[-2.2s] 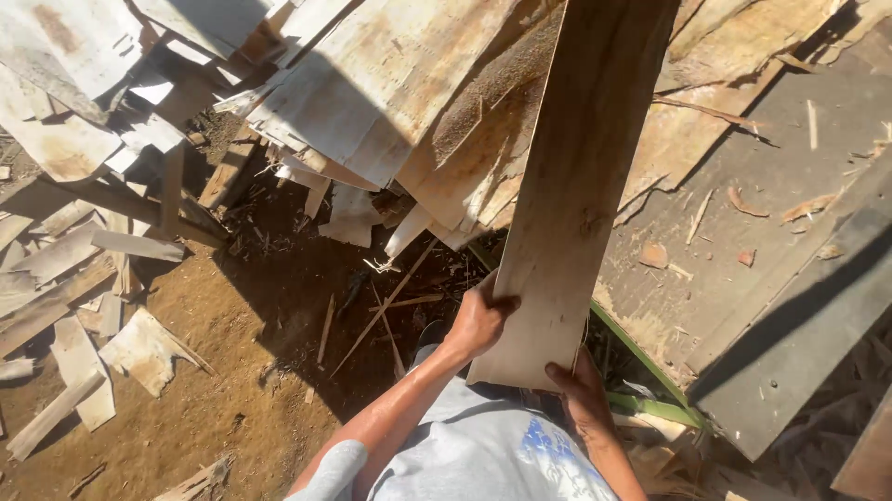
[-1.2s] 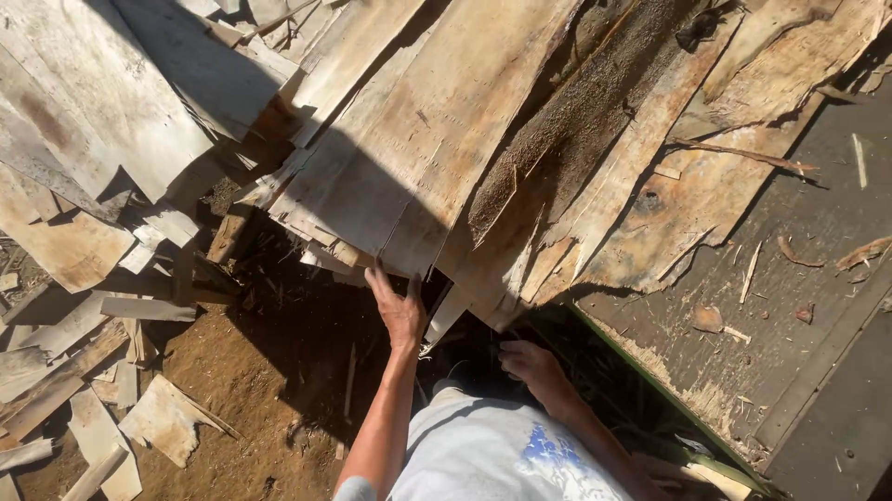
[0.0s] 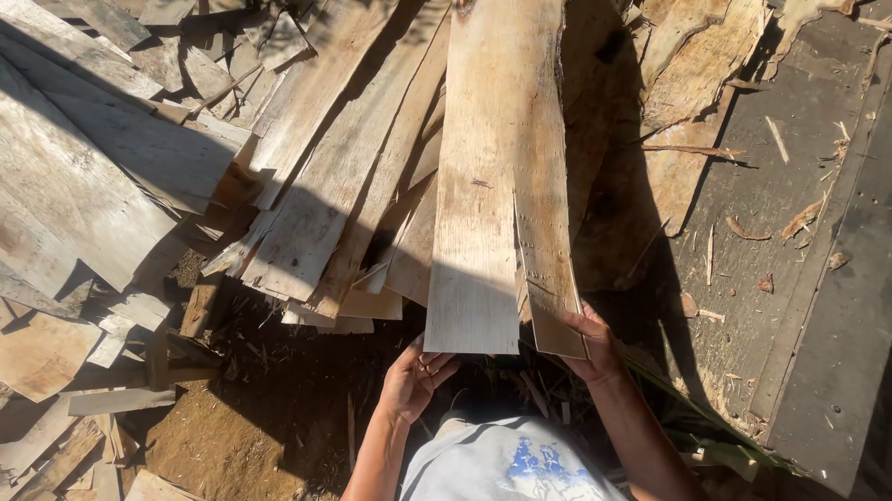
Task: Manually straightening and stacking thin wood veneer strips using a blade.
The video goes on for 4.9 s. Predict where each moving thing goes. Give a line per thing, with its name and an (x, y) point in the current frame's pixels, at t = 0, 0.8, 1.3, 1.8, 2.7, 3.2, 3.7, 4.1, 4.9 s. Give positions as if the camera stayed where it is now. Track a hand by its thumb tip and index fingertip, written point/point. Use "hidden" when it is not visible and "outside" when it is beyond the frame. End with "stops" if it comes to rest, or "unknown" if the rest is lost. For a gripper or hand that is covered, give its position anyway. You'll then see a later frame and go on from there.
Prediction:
tan veneer strip with split end: (502, 160) (670, 260) outside outside outside outside outside outside outside
left hand: (424, 341)/(443, 332) (538, 371)/(535, 356) (639, 464)/(649, 444) (637, 477)/(636, 460) outside/(717, 490) outside/(729, 490) outside/(718, 477) (729, 451)/(715, 412) (730, 430)/(716, 394)
right hand: (564, 315)/(554, 295) (630, 419)/(634, 387) outside/(701, 500) outside outside outside outside outside outside

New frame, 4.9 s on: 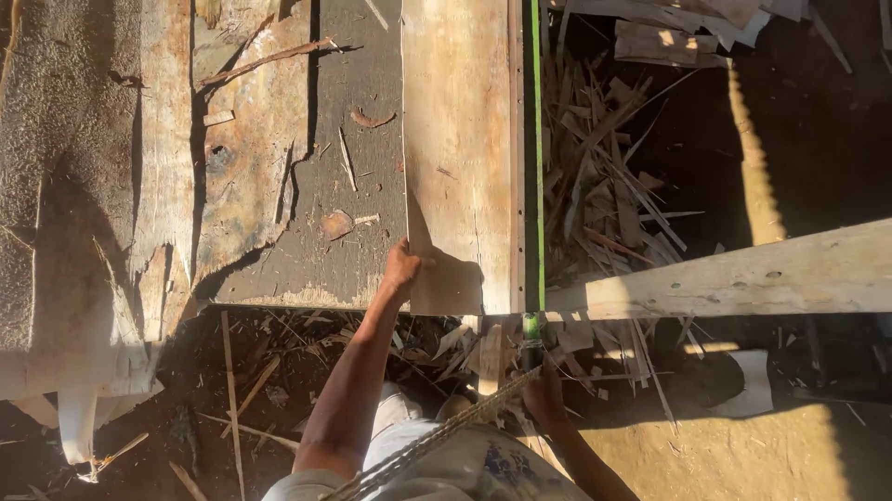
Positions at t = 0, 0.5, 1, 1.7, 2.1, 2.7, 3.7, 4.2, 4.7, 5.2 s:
tan veneer strip with split end: (457, 139) (458, 162) (460, 185) (455, 190) (454, 197) (458, 173) (491, 141) (410, 175) (421, 175) (475, 157)
green cutter lever with long blade: (531, 153) (570, 168) (625, 201) stops
left hand: (434, 262)/(419, 236) (428, 281)/(416, 254) (462, 272)/(432, 235) (508, 253)/(483, 221) (512, 252)/(481, 218) (514, 260)/(479, 225) (489, 221)/(488, 215) (377, 283)/(391, 288) (411, 303)/(412, 303) (438, 276)/(425, 275)
right hand: (521, 369)/(527, 358) (549, 372)/(567, 354) (582, 384)/(574, 365) (578, 407)/(574, 380) (539, 388)/(541, 352) (518, 380)/(524, 333) (520, 367)/(523, 311) (481, 331)/(500, 304) (482, 343)/(489, 314) (513, 322)/(510, 310)

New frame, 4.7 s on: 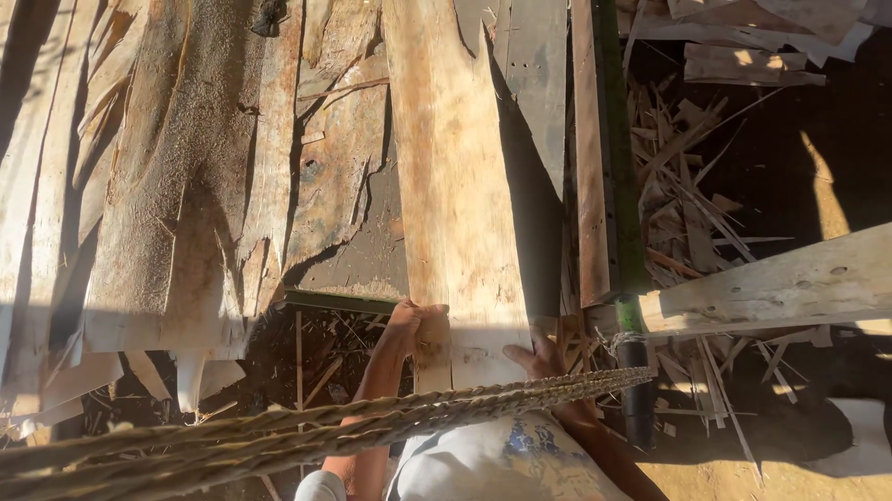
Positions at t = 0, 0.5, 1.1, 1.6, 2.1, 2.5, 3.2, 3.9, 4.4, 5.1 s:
tan veneer strip with split end: (457, 188) (507, 172) (516, 161) (519, 153) (508, 171) (504, 157) (487, 150) (481, 157) (483, 169) (357, 222)
green cutter lever with long blade: (608, 153) (608, 153) (599, 155) (592, 159) (597, 160) (576, 159) (596, 141) (575, 141) stops
left hand: (441, 306)/(444, 308) (466, 280)/(456, 280) (468, 291)/(462, 267) (472, 261)/(467, 233) (481, 258)/(473, 248) (475, 260)/(468, 251) (432, 298)/(425, 288) (433, 240)/(437, 248) (434, 259)/(443, 251) (358, 310)/(348, 295)
right hand: (505, 347)/(516, 323) (538, 331)/(538, 322) (632, 362)/(620, 329) (588, 379)/(623, 331) (609, 366)/(637, 320) (563, 369)/(577, 356) (597, 378)/(614, 356) (509, 323)/(510, 308) (496, 386)/(501, 363) (489, 365)/(479, 345)

